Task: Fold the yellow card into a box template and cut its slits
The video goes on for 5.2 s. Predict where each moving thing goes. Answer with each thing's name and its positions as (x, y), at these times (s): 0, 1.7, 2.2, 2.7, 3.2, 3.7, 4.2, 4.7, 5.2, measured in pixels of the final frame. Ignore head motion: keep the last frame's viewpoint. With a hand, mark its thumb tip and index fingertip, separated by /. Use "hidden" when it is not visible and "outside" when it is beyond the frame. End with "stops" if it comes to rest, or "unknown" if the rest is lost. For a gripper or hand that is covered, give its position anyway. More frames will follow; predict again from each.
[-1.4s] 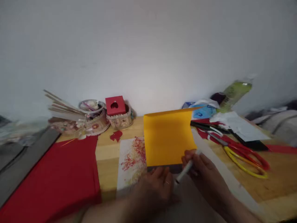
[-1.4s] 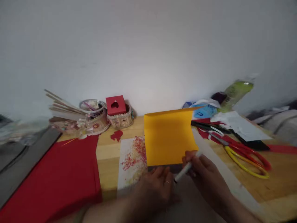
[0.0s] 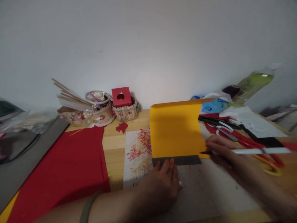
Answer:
white pen with black tip: (248, 151) hidden hidden (212, 149) (204, 153) (203, 154) (203, 153) (212, 142) (230, 149)
left hand: (179, 184)/(176, 167) (178, 187)/(177, 170) (175, 178)/(176, 168) (177, 180)/(177, 171) (176, 180)/(177, 172) (176, 180)/(176, 172) (177, 181)/(176, 171) (176, 179)/(177, 172) (177, 182)/(177, 171)

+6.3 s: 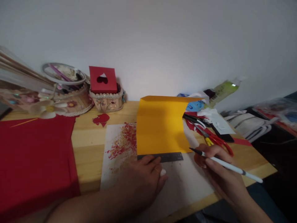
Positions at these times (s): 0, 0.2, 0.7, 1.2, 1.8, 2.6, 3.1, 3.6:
metal ruler: (161, 158) (161, 158) (160, 157) (161, 159) (162, 160) (182, 156) hidden hidden
white pen with black tip: (225, 164) (218, 171) (180, 163) (183, 170) (184, 169) (204, 164) hidden hidden
small white pen cap: (163, 172) (152, 154) (145, 141) (144, 138) (143, 141) (154, 160) (153, 162) (159, 168)
left hand: (166, 174)/(162, 166) (151, 152)/(165, 169) (149, 142)/(149, 152) (152, 137)/(146, 147) (150, 140)/(146, 150) (153, 158)/(154, 156) (152, 160)/(150, 161) (156, 166)/(157, 162)
right hand: (205, 158)/(208, 159) (196, 157)/(189, 156) (170, 160)/(165, 151) (172, 159)/(166, 155) (172, 160)/(167, 153) (190, 158)/(186, 151) unknown

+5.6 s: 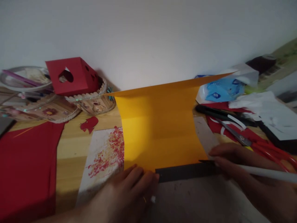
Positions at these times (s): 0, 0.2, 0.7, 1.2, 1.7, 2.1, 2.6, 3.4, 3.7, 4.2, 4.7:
white pen with black tip: (253, 170) (243, 164) (240, 171) (245, 163) (288, 156) outside outside hidden hidden hidden hidden
small white pen cap: (153, 199) (153, 199) (153, 200) (153, 200) outside outside outside hidden hidden hidden hidden
left hand: (152, 189)/(156, 176) (148, 187)/(157, 177) (146, 188)/(156, 177) (144, 189)/(156, 177) (150, 215)/(161, 202) outside/(149, 214) outside/(141, 219) unknown
right hand: (213, 157)/(211, 158) (194, 155)/(206, 166) (194, 157)/(204, 166) (198, 154)/(213, 164) (231, 136)/(246, 149) outside outside unknown

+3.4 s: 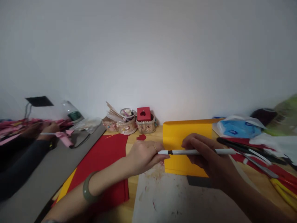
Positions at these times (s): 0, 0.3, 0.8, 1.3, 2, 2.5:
metal ruler: (209, 182) (209, 182) (209, 182) (209, 182) (209, 182) (217, 186)
white pen with black tip: (199, 152) (205, 159) (233, 186) (145, 131) (128, 117) hidden
small white pen cap: (162, 152) (163, 157) (186, 186) hidden hidden hidden
left hand: (169, 154)/(164, 153) (168, 161)/(162, 156) (194, 195)/(181, 185) (134, 136)/(144, 129) (127, 115)/(127, 115) (152, 141)/(159, 137)
right hand: (187, 137)/(186, 150) (188, 142)/(190, 157) (209, 161)/(219, 185) (225, 165)/(213, 158) (216, 175)/(217, 184) (236, 187)/(232, 178)

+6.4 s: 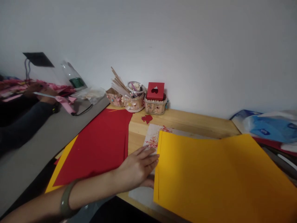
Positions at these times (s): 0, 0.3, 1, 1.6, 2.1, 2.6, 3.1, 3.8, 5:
yellow card: (220, 178) (224, 173) (201, 158) (193, 149) (188, 143) (184, 141) (184, 140) stops
left hand: (158, 190)/(159, 162) (165, 196)/(162, 162) (160, 189)/(160, 162) (160, 185)/(160, 163) (159, 183)/(160, 163) (157, 174)/(158, 164) (153, 167)/(158, 157) (154, 170)/(159, 159) (154, 171)/(159, 159)

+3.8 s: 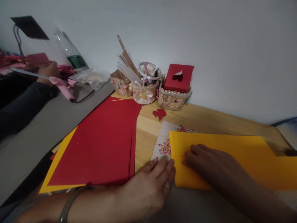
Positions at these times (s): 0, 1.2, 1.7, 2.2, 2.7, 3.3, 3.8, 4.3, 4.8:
yellow card: (227, 162) (228, 162) (229, 163) (234, 166) (235, 168) (233, 166) (236, 166) (244, 171) (237, 173)
left hand: (169, 187)/(175, 171) (169, 188)/(175, 172) (171, 186)/(176, 173) (170, 177)/(177, 169) (169, 176)/(176, 170) (168, 172)/(175, 168) (171, 172)/(175, 169) (173, 178)/(175, 172) (190, 186)/(178, 184)
right hand: (190, 160)/(193, 165) (187, 156)/(191, 162) (187, 157)/(191, 161) (188, 156)/(192, 159) (189, 205)/(177, 181) (189, 210)/(175, 180) outside/(171, 192) outside/(175, 192) unknown

